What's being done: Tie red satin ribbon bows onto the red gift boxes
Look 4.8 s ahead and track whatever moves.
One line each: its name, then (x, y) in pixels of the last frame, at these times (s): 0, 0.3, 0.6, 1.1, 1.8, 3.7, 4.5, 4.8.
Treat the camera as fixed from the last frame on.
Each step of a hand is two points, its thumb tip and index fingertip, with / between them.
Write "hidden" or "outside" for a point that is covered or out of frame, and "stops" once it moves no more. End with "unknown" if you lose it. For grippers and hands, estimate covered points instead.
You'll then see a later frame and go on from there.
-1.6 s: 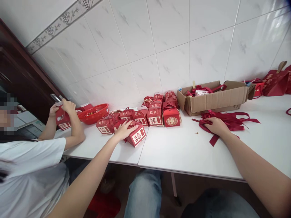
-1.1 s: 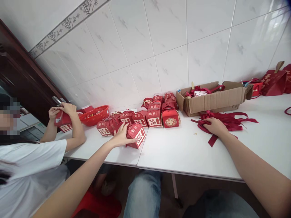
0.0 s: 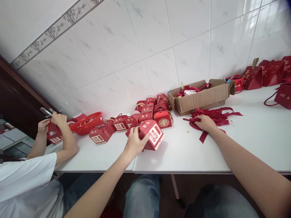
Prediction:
red gift box with cream label and red cord: (151, 134) (161, 129) stops
red gift box with round gold emblem: (132, 133) (141, 132) (143, 128) stops
red gift box with cream label and red cord: (100, 134) (100, 134) (100, 134) (104, 133) (117, 133) (127, 128) stops
red gift box with white-edged flap: (133, 121) (133, 121) (133, 121) (133, 121) (133, 121) (122, 122) (115, 94) (111, 94)
red gift box with gold rope handles: (121, 124) (121, 124) (121, 124) (121, 124) (121, 124) (106, 121) (101, 103) (92, 109)
left hand: (148, 133)/(143, 128) (168, 130)/(155, 122) (134, 124)/(127, 118) (108, 135)/(103, 132) (123, 139)/(117, 125) (119, 115)/(118, 114) (103, 90)/(102, 94) (93, 90)/(90, 98)

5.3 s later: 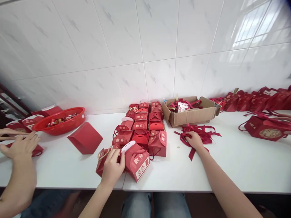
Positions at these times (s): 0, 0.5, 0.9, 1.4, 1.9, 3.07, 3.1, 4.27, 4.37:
red gift box with white-edged flap: (137, 162) (139, 160) (138, 161) (150, 161) stops
red gift box with gold rope handles: (105, 162) (113, 156) (112, 161) (118, 164) (127, 161) stops
bunch of red satin ribbons: (196, 135) (196, 135) (196, 135) (196, 135) (200, 143) (194, 140) (194, 141) hidden hidden
left hand: (124, 153)/(125, 155) (129, 159)/(112, 148) (136, 174)/(106, 162) (126, 180)/(96, 172) (130, 181)/(105, 166) (127, 173)/(111, 156) (127, 173)/(111, 156) (130, 171)/(108, 157) (131, 171)/(112, 155)
right hand: (187, 136)/(184, 134) (187, 138)/(184, 134) (188, 142)/(185, 139) (190, 145)/(189, 142) (189, 145)/(193, 136) (183, 140)/(183, 139) (183, 141)/(183, 140) unknown

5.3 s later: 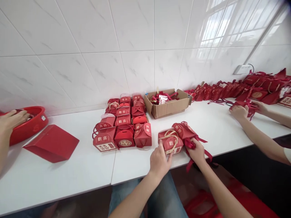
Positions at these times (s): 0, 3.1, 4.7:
red gift box with white-edged flap: (184, 133) (171, 115) (171, 115)
red gift box with gold rope handles: (170, 142) (154, 114) (154, 114)
bunch of red satin ribbons: (193, 147) (160, 139) (156, 136)
left hand: (169, 152)/(161, 139) (117, 172)/(113, 160) (131, 142)/(121, 133)
right hand: (186, 144)/(188, 146) (159, 142)/(155, 137) (154, 114)/(153, 118)

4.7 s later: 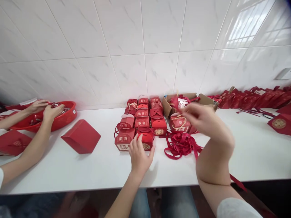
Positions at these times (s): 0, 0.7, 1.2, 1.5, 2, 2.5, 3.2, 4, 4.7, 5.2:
red gift box with round gold emblem: (145, 139) (151, 142) (149, 143) (150, 143) (156, 145) (157, 147) (159, 148) stops
single red satin ribbon: (178, 111) (170, 131) (166, 127) (165, 133) (164, 134) (164, 137) (163, 139) (158, 136) (162, 131) (149, 141)
left hand: (152, 145)/(142, 133) (148, 148)/(157, 144) (142, 149)/(145, 147) (149, 145)/(148, 135) (152, 146)/(152, 132) (154, 144)/(154, 136) (153, 142)/(156, 140) (156, 141)/(157, 144) (154, 145)/(149, 145) (145, 143)/(143, 142)
right hand: (183, 119)/(182, 124) (184, 129)/(171, 134) (171, 129)/(165, 127) (167, 129)/(167, 133) (168, 132)/(172, 135) (168, 135)/(172, 135) (169, 136)/(173, 136) (160, 140)/(160, 137) (158, 125)/(158, 126) (147, 135)/(147, 138)

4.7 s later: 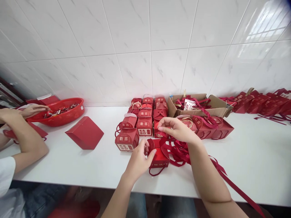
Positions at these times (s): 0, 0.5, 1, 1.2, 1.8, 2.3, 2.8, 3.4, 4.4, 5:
single red satin ribbon: (163, 137) (149, 145) (146, 146) (147, 141) (153, 141) (153, 145) (163, 148) (161, 147) (154, 120) (152, 132)
left hand: (154, 150)/(149, 149) (144, 147)/(143, 145) (145, 143)/(145, 146) (137, 133)/(136, 134) (121, 110)/(121, 111) (115, 108)/(117, 110) (134, 109)/(132, 99) (140, 105)/(137, 103) (160, 109)/(156, 99) (155, 125)/(154, 131)
right hand: (159, 129)/(160, 130) (148, 138)/(147, 141) (150, 137)/(148, 133) (184, 139)/(179, 138) (179, 166)/(177, 161) (194, 147)/(192, 145) (179, 121)/(179, 117) (170, 109)/(168, 114) (157, 109)/(157, 116) (162, 123)/(156, 125)

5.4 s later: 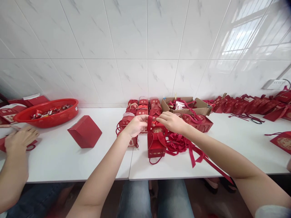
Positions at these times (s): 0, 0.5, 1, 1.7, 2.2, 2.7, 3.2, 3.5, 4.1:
single red satin ribbon: (151, 122) (154, 121) (155, 136) (157, 141) (157, 138) (157, 139) (157, 139) (157, 142) (159, 141)
left hand: (150, 126)/(154, 120) (151, 121)/(153, 118) (115, 132)/(113, 132) (149, 139)/(147, 142) (153, 140)/(155, 143) (154, 142)/(160, 139) (148, 139)/(150, 139) (143, 141)/(144, 141) (144, 139)/(147, 131)
right hand: (161, 120)/(157, 122) (160, 119)/(154, 120) (192, 134)/(189, 139) (163, 141)/(165, 139) (165, 132)/(168, 138) (160, 143)/(161, 144) (165, 139)/(168, 141) (170, 143)/(175, 144) (171, 133)/(171, 136)

